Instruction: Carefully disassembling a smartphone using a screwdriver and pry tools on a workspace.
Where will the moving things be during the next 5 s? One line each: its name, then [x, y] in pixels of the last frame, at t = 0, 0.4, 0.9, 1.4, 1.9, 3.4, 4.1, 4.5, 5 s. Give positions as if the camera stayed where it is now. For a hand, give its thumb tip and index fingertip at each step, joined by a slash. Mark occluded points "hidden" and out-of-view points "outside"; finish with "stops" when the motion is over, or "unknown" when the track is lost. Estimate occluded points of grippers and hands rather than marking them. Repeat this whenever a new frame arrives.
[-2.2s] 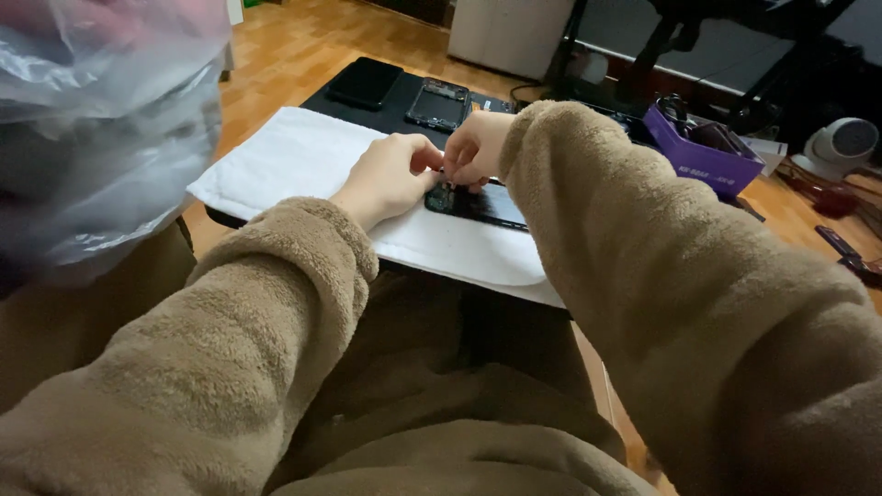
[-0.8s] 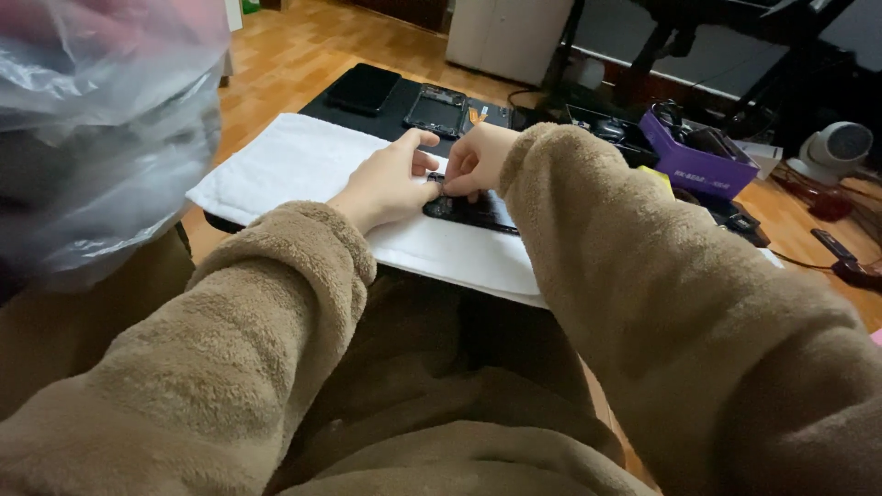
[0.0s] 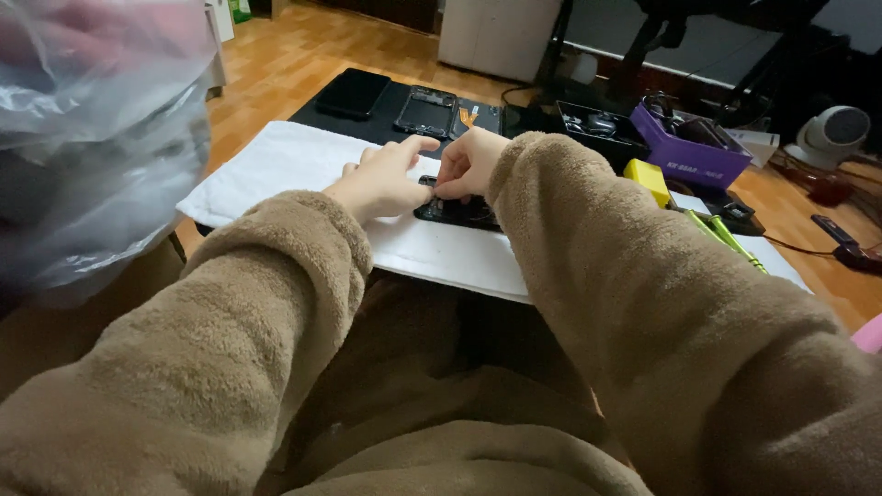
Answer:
left hand: [428, 195]/[435, 146] [431, 191]/[453, 157] [428, 202]/[452, 155] [430, 195]/[442, 139] [430, 195]/[442, 147] [415, 191]/[453, 153] [419, 188]/[447, 152] stops
right hand: [438, 196]/[437, 190] [439, 193]/[437, 191] [442, 195]/[436, 191] [447, 200]/[437, 193] [561, 173]/[550, 163] [537, 166]/[523, 173] [537, 180]/[529, 175] [534, 184]/[533, 175] [531, 177]/[534, 174]

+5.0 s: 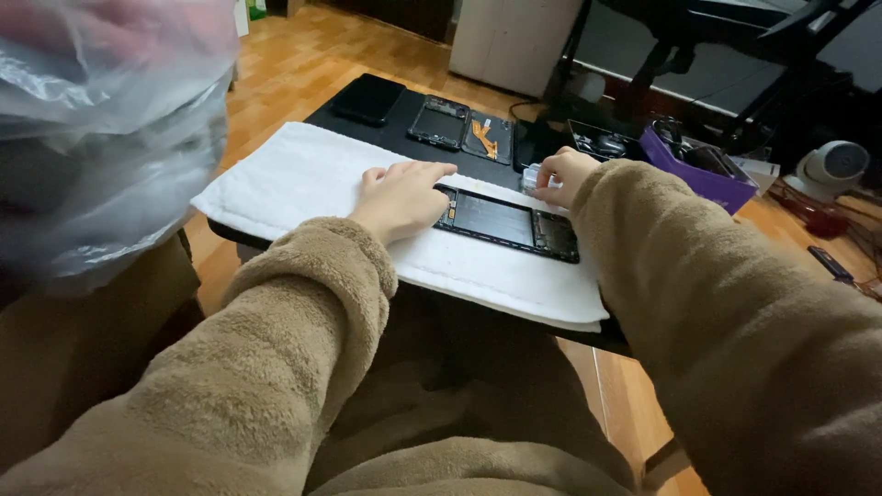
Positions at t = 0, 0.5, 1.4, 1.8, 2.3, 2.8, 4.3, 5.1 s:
red precision screwdriver: hidden hidden hidden [615, 261] [621, 172] [547, 124] [501, 119] [478, 136]
left hand: [431, 199]/[456, 167] [456, 178]/[470, 170] [459, 173]/[466, 171] [456, 185]/[462, 181] [456, 184]/[463, 181] [456, 182]/[460, 181] [445, 192]/[459, 185] [454, 202]/[458, 195]
right hand: [537, 195]/[540, 192] [471, 163]/[472, 158] [462, 170]/[470, 152] [597, 250]/[601, 230] [642, 160]/[620, 128] [513, 123]/[492, 136] [468, 142]/[474, 142] [456, 165]/[459, 162]

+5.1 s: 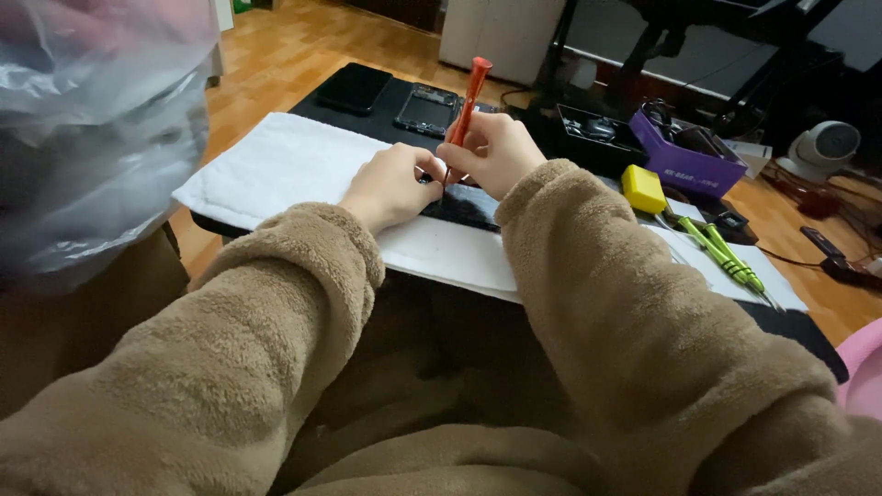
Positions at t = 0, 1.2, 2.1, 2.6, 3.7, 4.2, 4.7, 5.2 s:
left hand: [441, 189]/[446, 183] [433, 189]/[437, 180] [449, 182]/[442, 178] [445, 190]/[447, 184] [437, 187]/[437, 153] [433, 195]/[443, 161] [433, 196]/[449, 165] [436, 194]/[453, 163]
right hand: [442, 151]/[445, 148] [436, 156]/[452, 158] [406, 135]/[460, 151] [448, 132]/[457, 131] [429, 123]/[458, 129] [448, 139]/[448, 133] [456, 128]/[447, 113] [438, 119]/[460, 130]

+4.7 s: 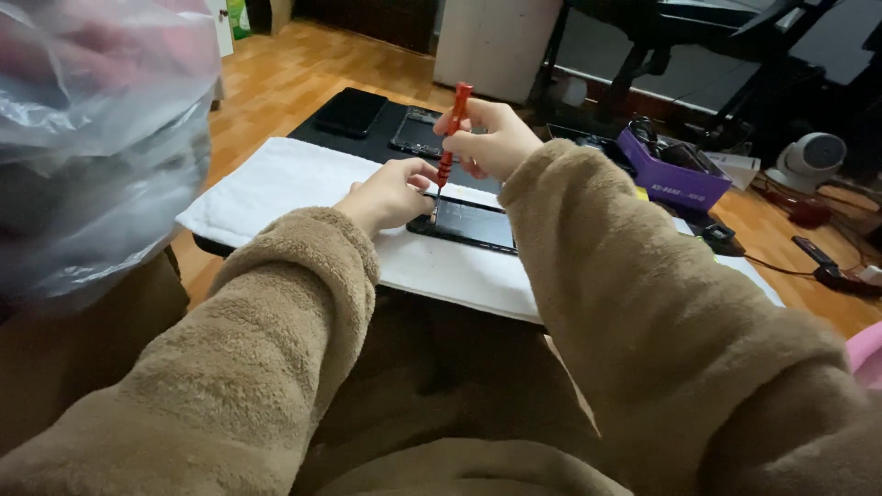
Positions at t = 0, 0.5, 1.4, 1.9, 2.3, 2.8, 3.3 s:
red precision screwdriver: [452, 132] [461, 134] [448, 137] [458, 175] [462, 134] [464, 140] [467, 142]
right hand: [449, 148]/[441, 133] [432, 139]/[453, 149] [444, 156]/[454, 159] [453, 173]/[463, 169] [460, 172]/[468, 181] [442, 165]/[445, 162] [446, 166]/[449, 157]

